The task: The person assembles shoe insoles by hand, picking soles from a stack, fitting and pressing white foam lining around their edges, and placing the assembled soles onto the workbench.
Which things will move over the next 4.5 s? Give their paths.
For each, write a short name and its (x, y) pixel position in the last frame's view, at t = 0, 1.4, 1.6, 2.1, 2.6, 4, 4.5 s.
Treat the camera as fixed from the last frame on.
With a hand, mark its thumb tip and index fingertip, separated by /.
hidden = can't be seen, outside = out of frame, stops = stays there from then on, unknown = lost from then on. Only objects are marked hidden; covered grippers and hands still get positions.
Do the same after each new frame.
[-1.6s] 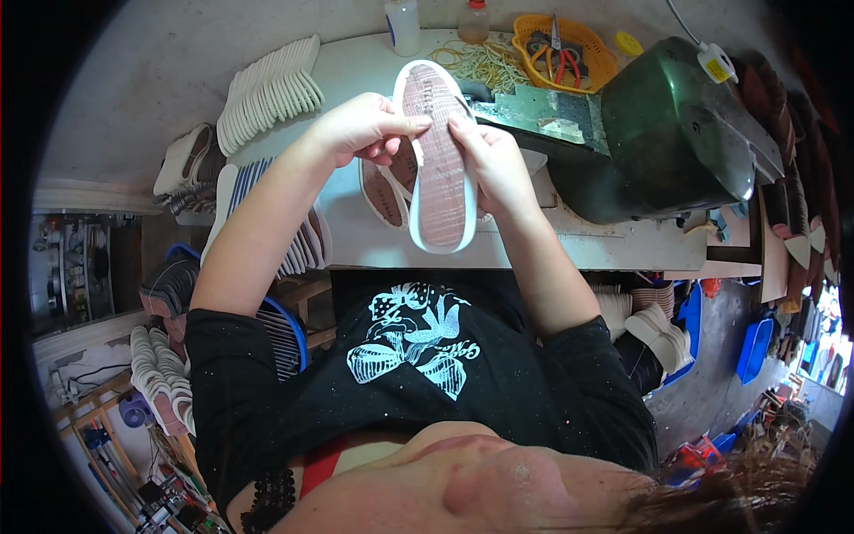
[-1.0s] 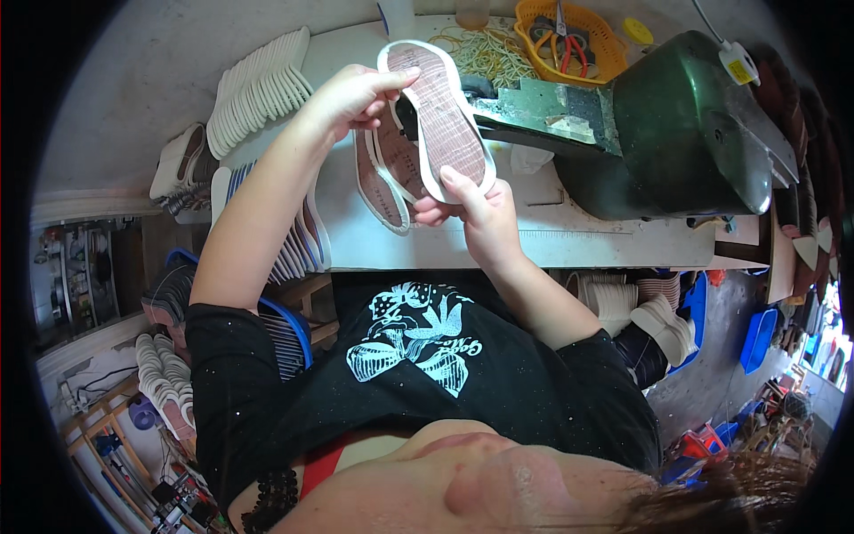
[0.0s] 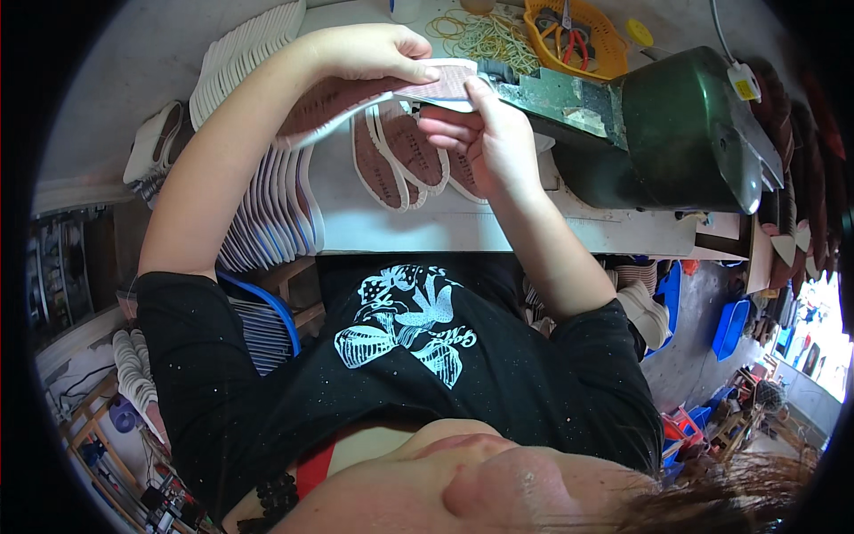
pink insole with white edging: (380, 91) (388, 151) (380, 174) stops
pink insole with white edging: hidden (303, 183) (303, 183) (297, 186) (312, 183) (378, 158) (439, 116)
left hand: (441, 82)/(419, 86) (362, 77)/(349, 108) (285, 139)/(272, 134) (296, 172)/(296, 157) (296, 152)/(313, 143) (401, 144)/(390, 131) (434, 51)/(439, 54)
right hand: (479, 81)/(442, 90) (398, 191)/(402, 165) (375, 220)/(370, 174) (313, 209)/(315, 210) (372, 202)/(368, 199) (408, 186)/(412, 190) (461, 133)/(444, 138)

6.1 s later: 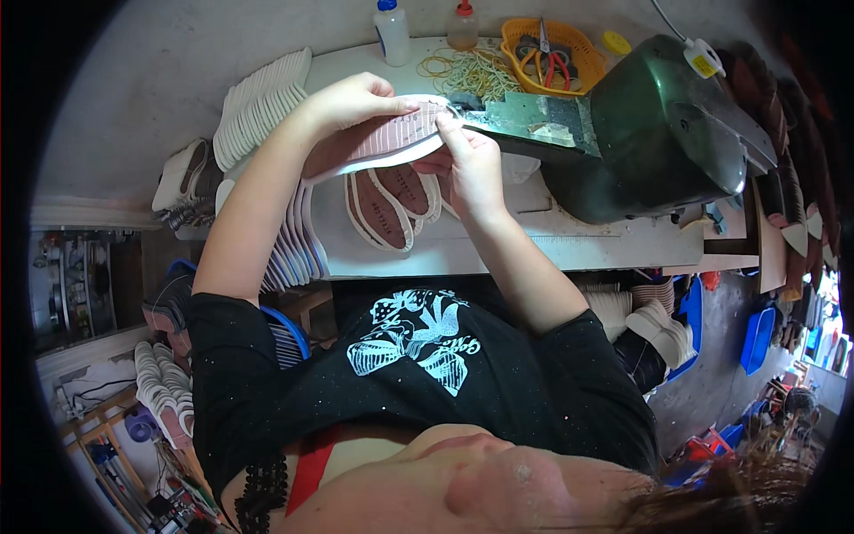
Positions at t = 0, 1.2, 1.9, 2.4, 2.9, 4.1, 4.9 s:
pink insole with white edging: (380, 139) (434, 147) (425, 112) (379, 122) (365, 152) (379, 177) (330, 266)
left hand: (417, 109)/(389, 120) (423, 106)/(402, 124) (427, 104)/(436, 93) (409, 119)/(405, 121) (413, 123)/(402, 131) (372, 116)/(382, 117) (328, 223)/(327, 207)
right hand: (450, 115)/(423, 132) (441, 203)/(431, 208) (437, 117)/(420, 127) (451, 114)/(424, 121) (447, 109)/(425, 120) (378, 246)/(380, 239) (339, 213)/(339, 205)

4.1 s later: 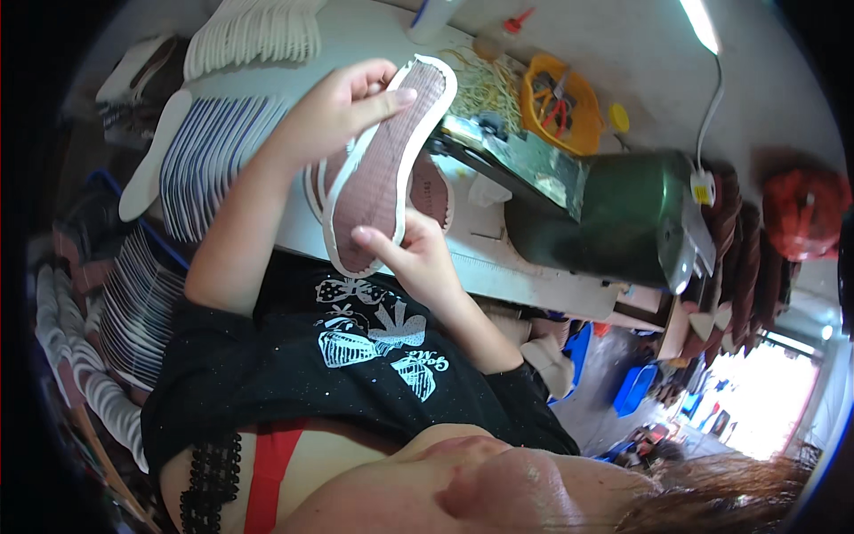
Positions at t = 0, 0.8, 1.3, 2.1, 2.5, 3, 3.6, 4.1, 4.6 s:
pink insole with white edging: (387, 163) (307, 243) (285, 227) (289, 233) (310, 253) (317, 265) (317, 253) (293, 251) (267, 245)
white glue bottle with blue cap: (432, 17) (432, 17) (432, 17) (411, 5) (369, 207) (375, 200) (367, 187) (396, 24) (427, 6)
left hand: (413, 96)/(416, 100) (321, 197)/(324, 176) (280, 158)/(290, 161) (263, 164)/(307, 157) (281, 181)/(341, 179) (296, 177)/(342, 190) (288, 168)/(340, 178) (273, 159)/(318, 165) (265, 144)/(317, 157)
right hand: (358, 237)/(357, 227) (341, 191)/(345, 183) (465, 28)/(487, 38) outside (374, 239)/(375, 165) (378, 230)/(380, 159) (359, 210)/(386, 139) (404, 5)/outside (428, 20)/(460, 3)

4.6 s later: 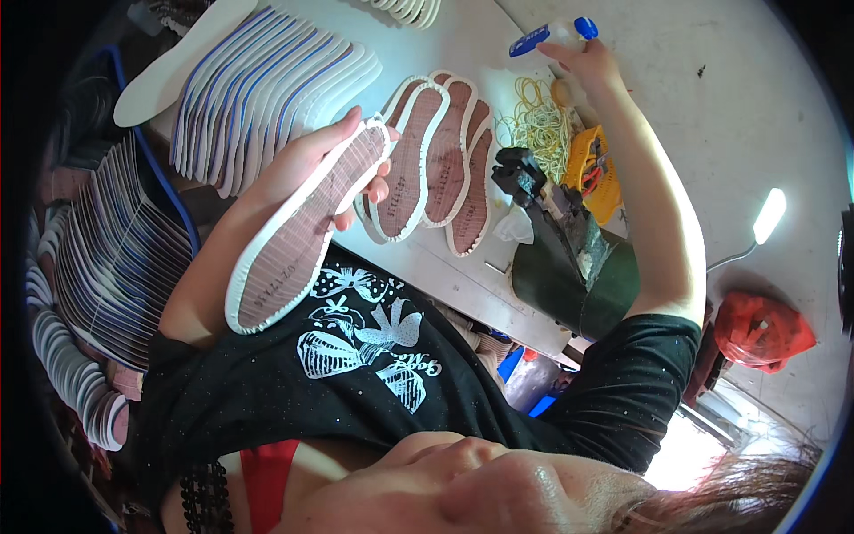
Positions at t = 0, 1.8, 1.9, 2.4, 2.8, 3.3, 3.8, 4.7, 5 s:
pink insole with white edging: (310, 224) (448, 70) (439, 58) (459, 77) stops
pink insole with white backing and edging: (184, 61) (193, 43) (207, 23) (206, 30) outside (496, 172) (447, 202) (441, 163) (440, 140)
left hand: (357, 106)/(395, 143) (260, 22)/outside (206, 26)/(178, 10) (204, 70)/(206, 60) (173, 13)/outside (499, 274)/(556, 219) (528, 264)/(528, 234) (494, 251)/(495, 226) (533, 194)/(535, 163)
right hand: (541, 50)/(571, 47) (437, 77)/(412, 88) (424, 63)/(400, 74) (401, 230)/(382, 221) (425, 266)/(404, 251) (523, 270)/(517, 238) (529, 291)/(491, 225) (467, 262)/(454, 243) (470, 239)/(461, 226)

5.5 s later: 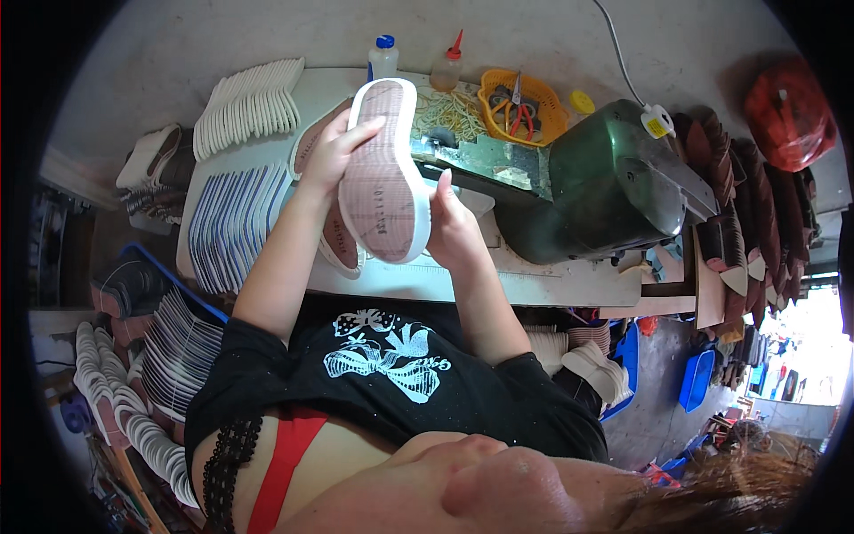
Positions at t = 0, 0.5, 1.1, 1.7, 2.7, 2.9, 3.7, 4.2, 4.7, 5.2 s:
pink insole with white backing and edging: (382, 171) (374, 187) (379, 179) (406, 166) (398, 144) (389, 141) (393, 204) (410, 182) (412, 152) (402, 142)
left hand: (379, 122)/(386, 113) (374, 163)/(375, 136) (395, 165)/(379, 129) (413, 120)/(401, 112) (409, 138)/(416, 124) (400, 137)/(390, 128) (411, 146)/(386, 178) (410, 154)/(387, 165) (409, 115)/(377, 134) (415, 133)/(403, 131)
right hand: (443, 172)/(390, 186) (395, 202)/(379, 208) (404, 207)/(395, 226) (439, 156)/(421, 168) (412, 157)/(395, 158) (424, 148)/(400, 154) (398, 204)/(393, 204) (421, 200)/(408, 201) (413, 187)/(402, 191) (417, 149)/(398, 157)

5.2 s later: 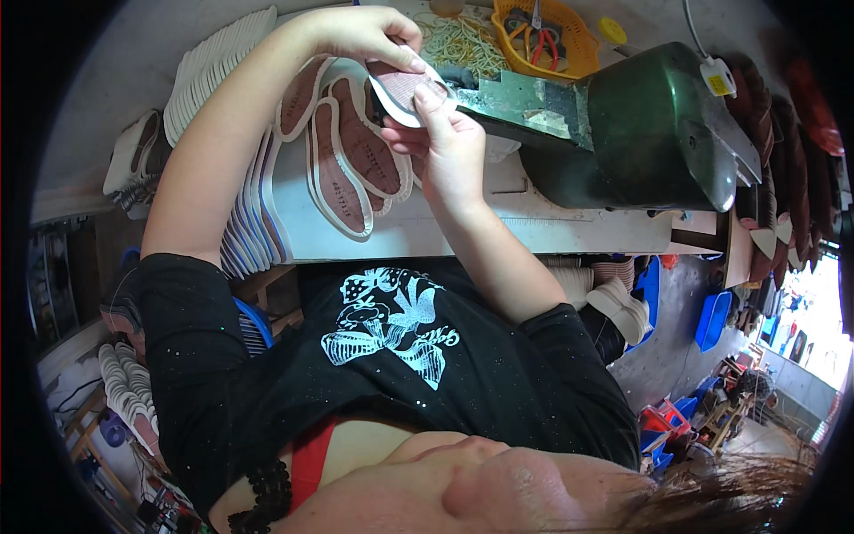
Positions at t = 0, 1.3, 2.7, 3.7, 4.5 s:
pink insole with white backing and edging: (404, 88) (447, 164) (287, 193) stops
pink insole with white and blue edging: hidden hidden (295, 205) (389, 231) (381, 146)
left hand: (420, 73)/(404, 70) (420, 84)/(386, 120) (289, 209)/(279, 217) (372, 198)/(389, 182) (393, 180)/(374, 148)
right hand: (425, 93)/(401, 104) (474, 203)/(456, 203) (333, 289)/(314, 217) (386, 228)/(363, 212) (394, 212)/(398, 212)

